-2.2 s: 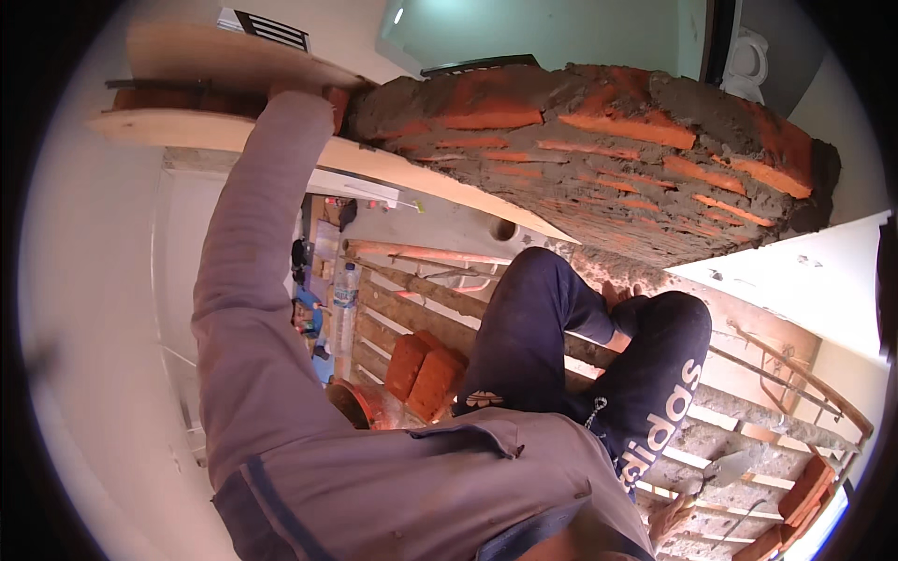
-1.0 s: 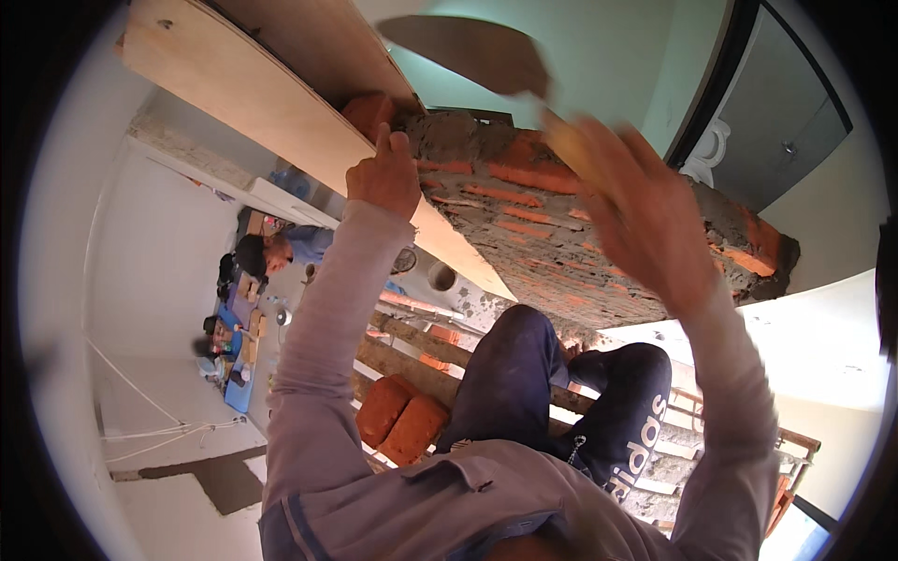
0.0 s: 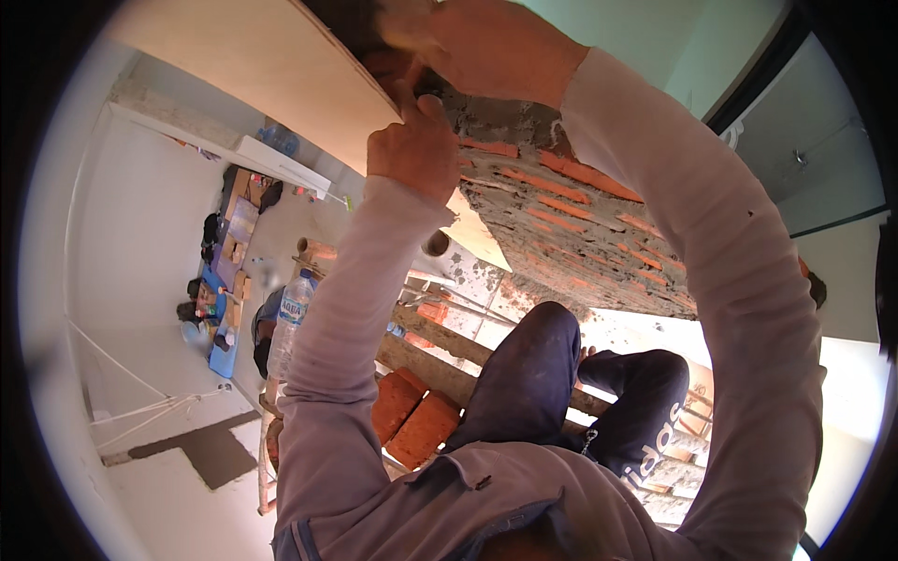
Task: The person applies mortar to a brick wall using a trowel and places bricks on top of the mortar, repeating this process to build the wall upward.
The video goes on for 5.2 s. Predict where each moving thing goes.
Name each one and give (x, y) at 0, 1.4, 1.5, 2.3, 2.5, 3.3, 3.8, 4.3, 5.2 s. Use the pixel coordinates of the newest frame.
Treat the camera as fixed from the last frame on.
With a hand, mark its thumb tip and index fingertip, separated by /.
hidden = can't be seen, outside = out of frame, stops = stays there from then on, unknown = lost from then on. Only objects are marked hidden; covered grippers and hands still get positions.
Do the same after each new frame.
steel trowel with wooden handle: (368, 25) (358, 42) (349, 28) hidden hidden outside (363, 25) (516, 97) (636, 165)
left hand: (438, 137)/(420, 116) (429, 136)/(419, 122) (429, 136)/(419, 121) (429, 133)/(421, 127) (431, 136)/(423, 130) (469, 353)/(463, 333) (476, 371)/(472, 359) (468, 371)/(467, 355) (387, 137)/(395, 72)
right hand: (437, 54)/(424, 42) (411, 46)/(388, 39) (410, 46)/(389, 43) (423, 41)/(381, 18) (439, 52)/(401, 33) (458, 22)/(446, 15) (456, 75)/(443, 67) (593, 216)/(584, 150) (653, 300)/(679, 254)

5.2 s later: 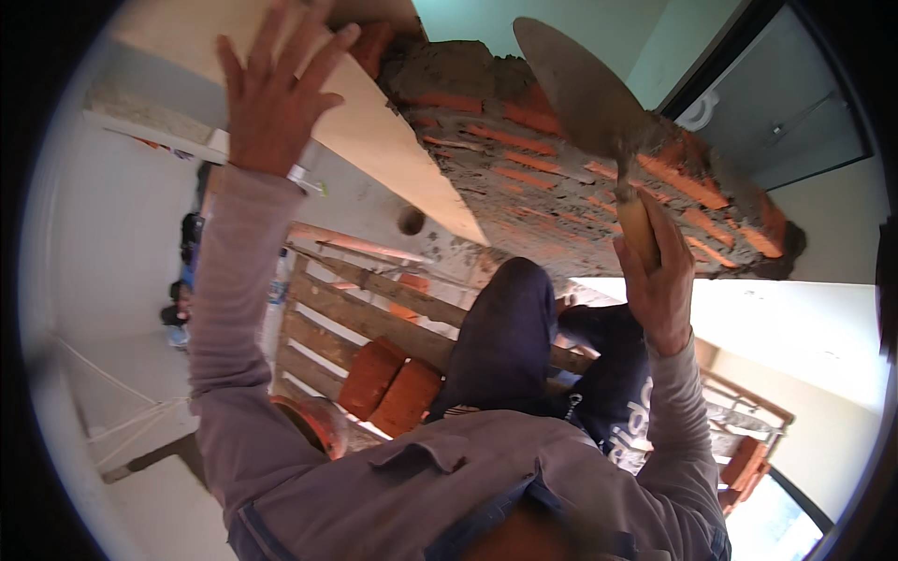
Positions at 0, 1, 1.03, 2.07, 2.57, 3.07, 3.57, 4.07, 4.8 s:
steel trowel with wooden handle: (596, 109) (517, 32) (509, 32) (621, 302) (647, 326) (674, 408) (690, 379) (706, 384) (689, 368)
left hand: (350, 99)/(356, 36) (330, 68)/(310, 57) (333, 67)/(309, 56) (313, 82)/(318, 38) (376, 274)/(378, 251) (633, 438)/(641, 422) (662, 409)/(662, 408) (672, 401)/(678, 405) (663, 381)/(670, 389)
right hand: (625, 240)/(647, 193) (597, 108)/(586, 69) (590, 99)/(577, 63) (567, 377)/(582, 364) (592, 394)/(600, 380) (601, 456)/(652, 445) (602, 477)/(623, 457) (647, 503)/(650, 497) outside

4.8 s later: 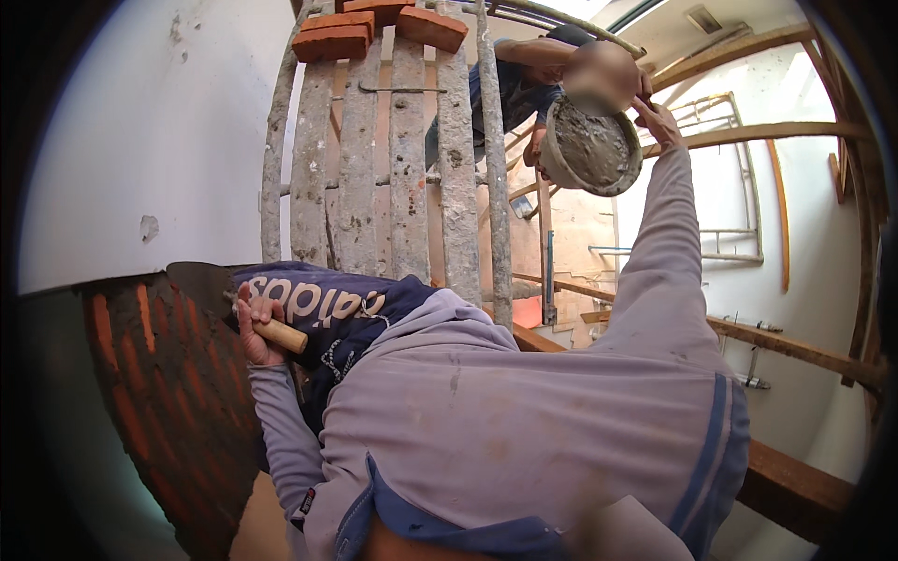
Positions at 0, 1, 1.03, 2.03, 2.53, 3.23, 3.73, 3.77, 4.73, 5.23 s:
steel trowel with wooden handle: (213, 289) (210, 313) (210, 310) (213, 319) (160, 357) (159, 345) (157, 419) (157, 424) (146, 283) (332, 134)
grey mortar bucket: (591, 143) (285, 162) (279, 168) (284, 180) stops
orange mortar bucket: hidden hidden hidden hidden hidden (556, 147) (529, 128) (523, 125) (384, 142) (384, 142)
left hand: (240, 304)/(245, 283) (249, 313)/(247, 290) (249, 312)/(246, 289) (249, 316)/(234, 291) (226, 343)/(197, 304) (202, 323)/(186, 306) (179, 385)/(163, 376) (178, 388)/(162, 379) (227, 283)/(207, 217) (263, 476)/(264, 479)
right hand: (635, 100)/(643, 108) (289, 40)/(286, 79) (274, 52)/(273, 96) (324, 219)/(312, 227) (278, 369)/(271, 340) (602, 109)/(596, 114) (597, 29)/(608, 53) (591, 27)/(603, 51) (278, 316)/(262, 275) (404, 135)/(402, 112)

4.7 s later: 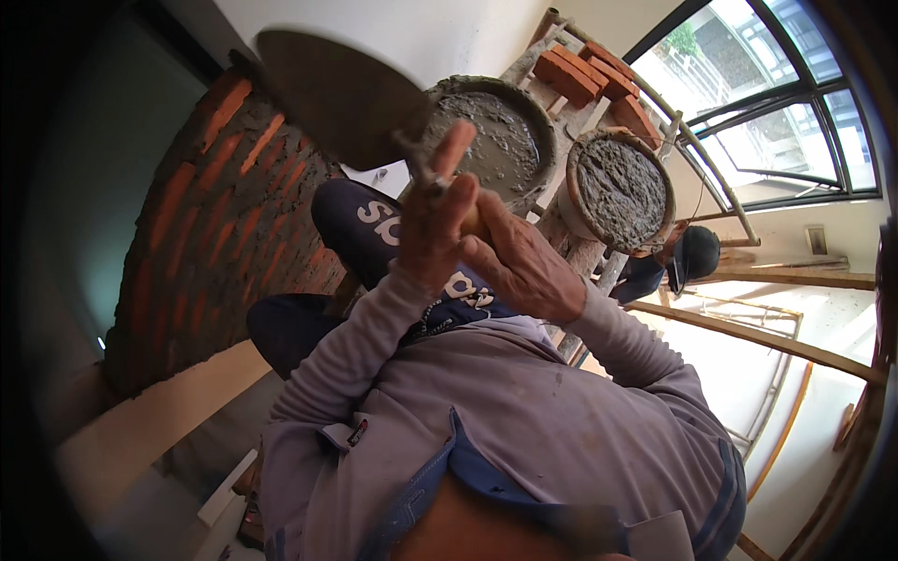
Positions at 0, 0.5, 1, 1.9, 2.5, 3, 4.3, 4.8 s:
steel trowel with wooden handle: (365, 112) (553, 153) (522, 152) (558, 150) (518, 172) (519, 177) (101, 285) (119, 258)
left hand: (459, 185)/(457, 124) (231, 360)/(226, 362) (301, 367)/(299, 370) (267, 364)/(271, 370) (268, 365)/(273, 371) (272, 358)/(278, 365) (280, 350)/(282, 359) (281, 348)/(282, 357)
right hand: (479, 245)/(463, 205) (607, 197)/(614, 180) (581, 192)/(560, 177) (592, 184)/(603, 171) (541, 191)/(553, 202) (556, 198)/(556, 208) (141, 251)/(119, 262) (162, 235)/(135, 236)

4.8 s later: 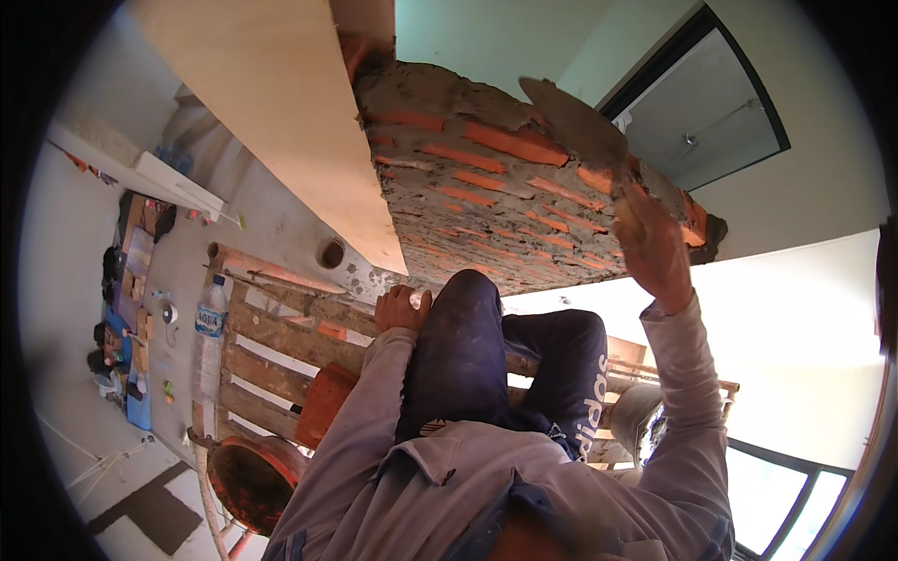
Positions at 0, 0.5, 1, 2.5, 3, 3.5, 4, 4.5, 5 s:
steel trowel with wooden handle: (586, 133) (576, 195) (703, 459) (685, 424) (620, 158) (550, 96) (534, 169) (674, 305) (692, 432)
left hand: (428, 295)/(411, 292) (415, 295)/(399, 291) (402, 283)/(387, 280) (390, 284)/(385, 280) (412, 295)/(397, 289) (419, 298)/(407, 294) (419, 298)/(406, 294) (409, 298)/(396, 292) (399, 282)/(393, 277)
right hand: (626, 220)/(625, 179) (608, 269)/(609, 241) (701, 499)/(705, 496) (664, 476)/(673, 464) (649, 233)/(647, 207) (622, 149)/(600, 111) (570, 249)/(568, 250) (681, 369)/(684, 360) (696, 462)/(694, 464)

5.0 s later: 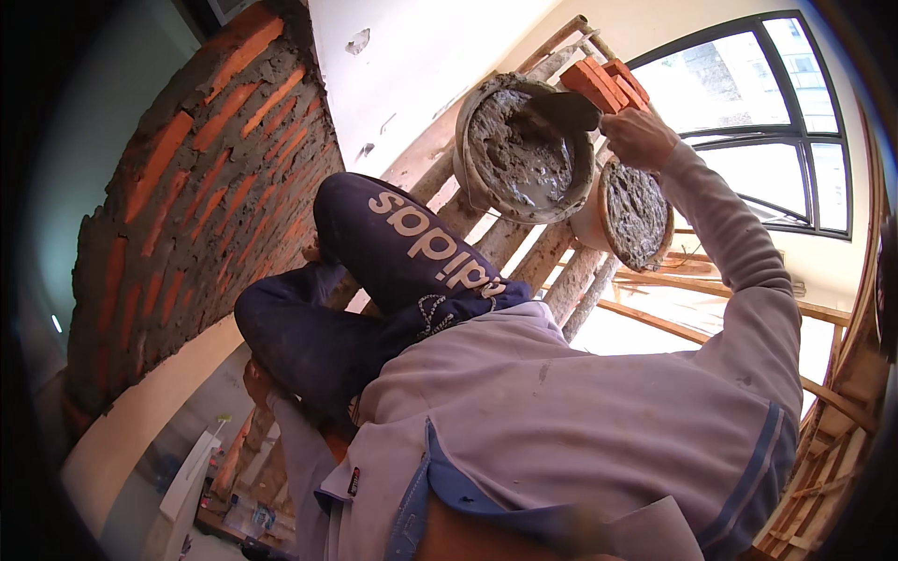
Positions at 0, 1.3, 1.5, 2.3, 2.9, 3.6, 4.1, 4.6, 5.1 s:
steel trowel with wooden handle: (568, 112) (532, 167) (542, 170) (125, 134) (153, 102) (193, 196) (247, 155) (602, 130) (543, 158)
left hand: (253, 353)/(253, 350) (250, 355)/(250, 357) (252, 351)/(251, 353) (268, 348)/(263, 354) (268, 345)/(267, 350) (268, 344)/(271, 348) (263, 344)/(264, 348) (262, 350)/(258, 351) (258, 357)/(256, 361)
right hand: (614, 131)/(613, 134) (567, 186)/(571, 206) (579, 204)/(584, 222) (204, 108)/(186, 98) (215, 47)/(181, 61) (238, 243)/(244, 234) (298, 200)/(304, 192) (645, 158)/(652, 154) (574, 174)/(584, 167)

